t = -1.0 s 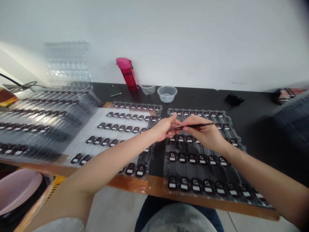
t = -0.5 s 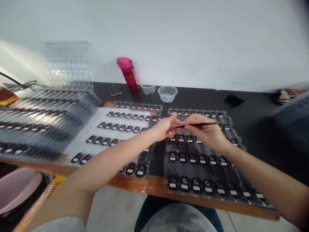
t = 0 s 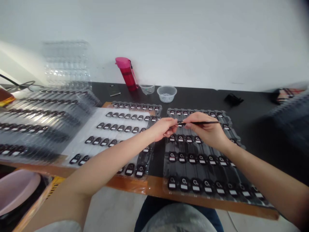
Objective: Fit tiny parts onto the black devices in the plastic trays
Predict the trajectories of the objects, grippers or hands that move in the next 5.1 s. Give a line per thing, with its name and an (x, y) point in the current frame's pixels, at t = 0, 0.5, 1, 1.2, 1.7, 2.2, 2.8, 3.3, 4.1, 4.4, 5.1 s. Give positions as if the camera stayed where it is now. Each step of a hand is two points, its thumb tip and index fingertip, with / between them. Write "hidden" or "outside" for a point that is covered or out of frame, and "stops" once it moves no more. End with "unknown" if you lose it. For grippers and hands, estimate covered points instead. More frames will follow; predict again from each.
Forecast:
black tweezers: (199, 122) (199, 122) (188, 119) (187, 118) (185, 118) (185, 119) (184, 118) (187, 118) (258, 130) (260, 145) (256, 145)
left hand: (179, 120)/(176, 125) (178, 119)/(177, 125) (175, 118)/(172, 117) (176, 119)/(171, 113) (176, 120)/(171, 113) (175, 121)/(171, 114) (175, 122)/(172, 114) (174, 122)/(172, 115) (200, 119)/(207, 134) (210, 119)/(216, 137) (213, 122)/(220, 139)
right hand: (188, 124)/(185, 123) (188, 123)/(185, 123) (181, 120)/(178, 120) (179, 120)/(177, 119) (179, 120)/(176, 120) (179, 120)/(176, 121) (179, 120)/(176, 121) (180, 120)/(178, 119) (238, 129)/(235, 124) (238, 145)/(233, 140) (237, 145)/(232, 141)

